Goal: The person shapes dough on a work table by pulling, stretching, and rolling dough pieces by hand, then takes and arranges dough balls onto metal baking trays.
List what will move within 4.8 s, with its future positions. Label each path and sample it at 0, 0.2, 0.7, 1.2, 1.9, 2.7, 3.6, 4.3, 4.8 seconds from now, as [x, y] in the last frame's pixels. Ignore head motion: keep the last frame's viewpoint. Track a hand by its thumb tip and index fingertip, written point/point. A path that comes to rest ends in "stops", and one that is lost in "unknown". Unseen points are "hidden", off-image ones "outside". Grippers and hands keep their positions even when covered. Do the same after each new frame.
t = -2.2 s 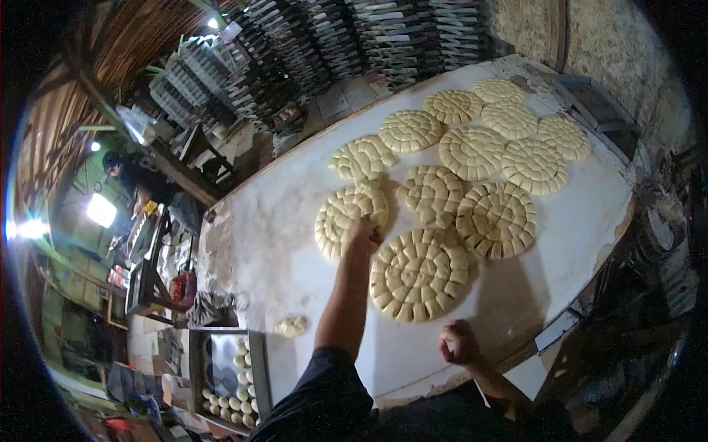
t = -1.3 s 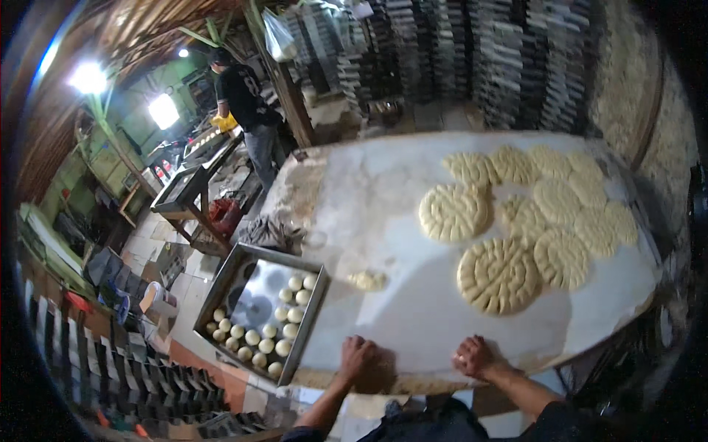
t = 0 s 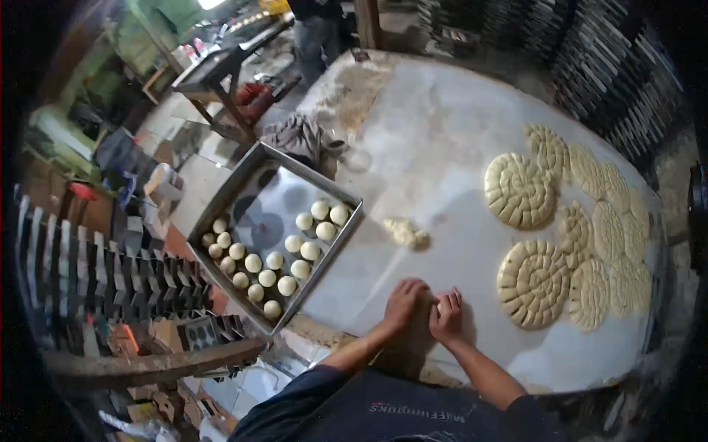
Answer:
pale dough ball: hidden [475, 314] [277, 231] hidden hidden hidden hidden hidden hidden
pale dough ball: hidden hidden hidden hidden [518, 157] [535, 169] [553, 190] [537, 259] [480, 334]
pale dough ball: hidden hidden hidden hidden hidden hidden [551, 175] [560, 269] [551, 325]
left hand: [415, 291]/[421, 278] [372, 310]/[375, 289] [278, 252]/[267, 231] [393, 201]/[389, 168] [527, 161]/[514, 148] [544, 160]/[540, 163] [558, 191]/[555, 198] [545, 258]/[534, 258] [506, 334]/[497, 321]
right hand: [441, 296]/[444, 295] [469, 306]/[468, 307] [281, 242]/[277, 228] [526, 305]/[529, 306] [537, 360]/[542, 358] [538, 358]/[542, 357] [555, 180]/[549, 189] [563, 264]/[556, 263] [541, 331]/[556, 317]

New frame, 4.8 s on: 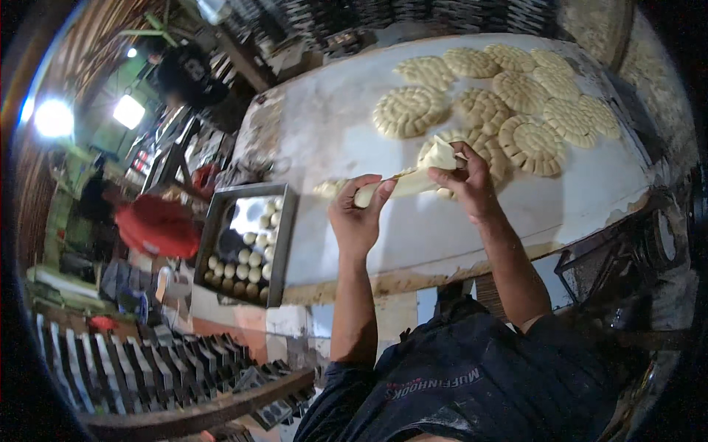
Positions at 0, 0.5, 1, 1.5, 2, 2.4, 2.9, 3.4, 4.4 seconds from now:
pale dough ball: [370, 194] [241, 283] [330, 237] hidden hidden hidden hidden hidden hidden
pale dough ball: [439, 158] [451, 164] [423, 239] [408, 232] hidden hidden hidden hidden hidden
left hand: [389, 182]/[379, 179] [231, 272]/[230, 266] [345, 230]/[331, 228] [340, 241]/[335, 237] [329, 236]/[324, 231] [352, 245]/[350, 235] [339, 246]/[333, 227] [355, 235]/[349, 232] [361, 216]/[357, 210]
right hand: [432, 167]/[441, 151] [452, 161]/[451, 141] [411, 221]/[414, 216] [403, 227]/[404, 219] [396, 206]/[398, 201] [393, 216]/[398, 218] [342, 241]/[349, 246] [389, 218]/[395, 218] [395, 211]/[398, 209]

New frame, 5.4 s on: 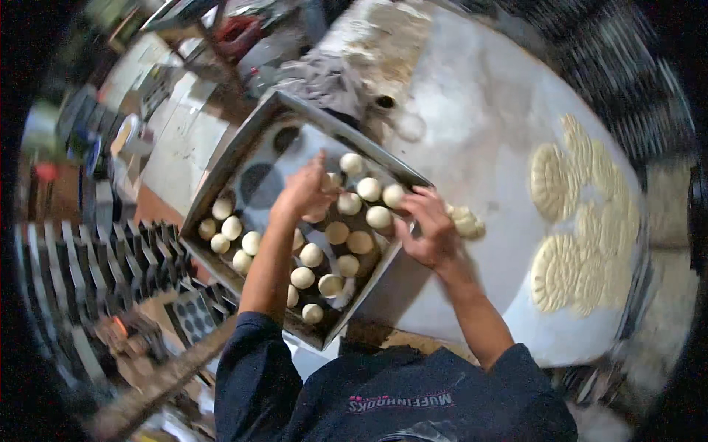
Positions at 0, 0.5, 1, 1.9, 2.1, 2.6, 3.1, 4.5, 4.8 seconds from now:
pale dough ball: hidden hidden [533, 115] [526, 250] [479, 304] [396, 292] hidden hidden hidden
pale dough ball: hidden hidden hidden [525, 265] [485, 314] [527, 306] [490, 294] hidden [466, 261]
left hand: [341, 189]/[324, 144] [551, 214]/[560, 188] [545, 112]/[535, 104] [535, 256]/[532, 234] [487, 307]/[480, 300] [411, 295]/[394, 280] [444, 257]/[436, 239] [423, 302]/[430, 287] [312, 217]/[309, 196]
right hand: [407, 218]/[409, 201] [550, 305]/[549, 305] [534, 332]/[532, 333] [536, 306]/[527, 302] [498, 319]/[485, 307] [527, 310]/[529, 300] [489, 291]/[495, 287] [498, 293]/[498, 291] [463, 257]/[461, 248]

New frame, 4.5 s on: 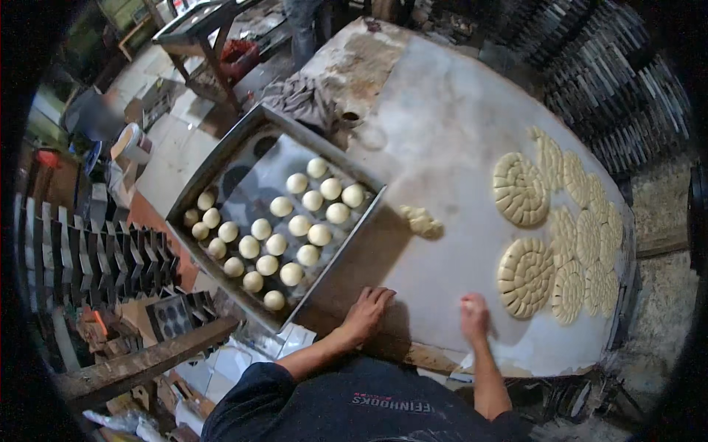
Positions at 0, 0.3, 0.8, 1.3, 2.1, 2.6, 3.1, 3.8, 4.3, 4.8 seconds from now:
pale dough ball: hidden [420, 258] [324, 239] hidden hidden hidden hidden hidden hidden hidden
pale dough ball: hidden hidden hidden hidden [520, 152] [539, 167] [563, 286] [358, 325] [342, 285] hidden
pale dough ball: hidden hidden hidden hidden hidden [541, 176] [565, 300] [514, 323] [504, 308] hidden
left hand: [386, 305]/[393, 290] [282, 213]/[280, 194] [261, 214]/[249, 193] [467, 211]/[482, 176] [531, 145]/[527, 149] [536, 174]/[533, 167] [560, 300]/[562, 284] [370, 318]/[363, 313] [350, 289]/[346, 277] [420, 269]/[410, 256]
right hand: [467, 301]/[466, 300] [417, 254]/[416, 246] [313, 231]/[311, 217] [530, 317]/[535, 314] [519, 353]/[518, 356] [519, 345]/[523, 346] [520, 330]/[517, 316] [514, 327]/[523, 315] [521, 305]/[512, 303] [428, 321]/[440, 305]

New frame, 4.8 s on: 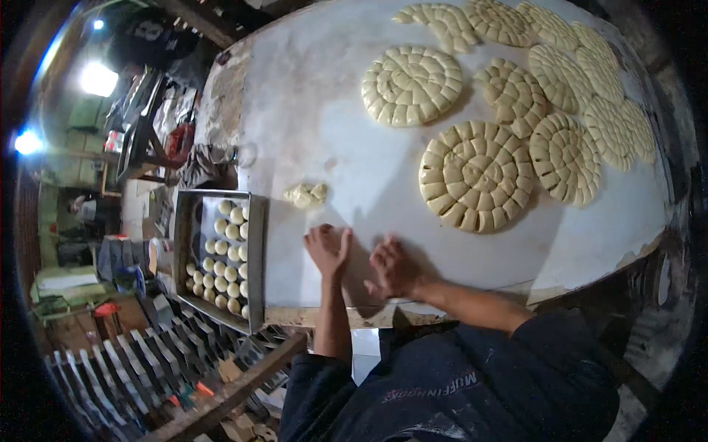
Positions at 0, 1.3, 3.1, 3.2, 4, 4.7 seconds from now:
pale dough ball: hidden hidden [391, 38] [422, 52] [416, 77] [208, 314]
pale dough ball: hidden hidden hidden hidden [435, 71] [343, 318]
left hand: [347, 236]/[329, 230] [326, 241]/[322, 232] [417, 30]/[409, 34] [424, 33]/[409, 31] [425, 60]/[412, 65] [213, 310]/[200, 300]
right hand: [374, 282]/[379, 261] [391, 216]/[395, 212] [532, 274]/[537, 269] [529, 274]/[538, 270] [534, 250]/[543, 251] [355, 323]/[354, 310]

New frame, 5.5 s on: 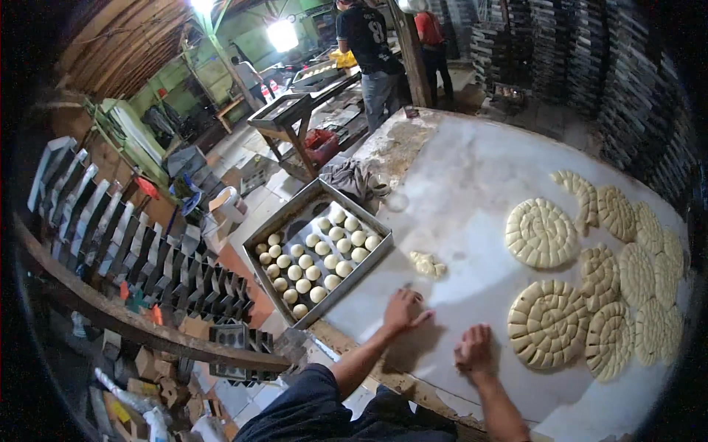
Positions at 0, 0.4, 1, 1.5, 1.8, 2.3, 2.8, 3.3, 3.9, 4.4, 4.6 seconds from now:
pale dough ball: [460, 350] [467, 347] [470, 342] [473, 336] [304, 236] hidden hidden hidden hidden hidden hidden
pale dough piece: hidden hidden hidden hidden hidden hidden [590, 227] [564, 214] [574, 226] [552, 246] [548, 305]
left hand: [428, 310]/[418, 300] [402, 312]/[396, 303] [410, 297]/[409, 292] [323, 271]/[330, 257] [294, 242]/[294, 227] [292, 228]/[294, 217] [531, 251]/[540, 237] [573, 201]/[569, 205] [567, 213]/[569, 218] [555, 245]/[555, 250] [550, 278]/[549, 283]
right hand: [458, 347]/[465, 343] [461, 349]/[466, 344] [465, 311]/[467, 310] [470, 321]/[467, 329] [303, 239]/[303, 226] [397, 268]/[401, 262] [564, 368]/[566, 368] [559, 402]/[559, 404] [570, 380]/[575, 381] [570, 377]/[568, 378] [535, 365]/[521, 350]

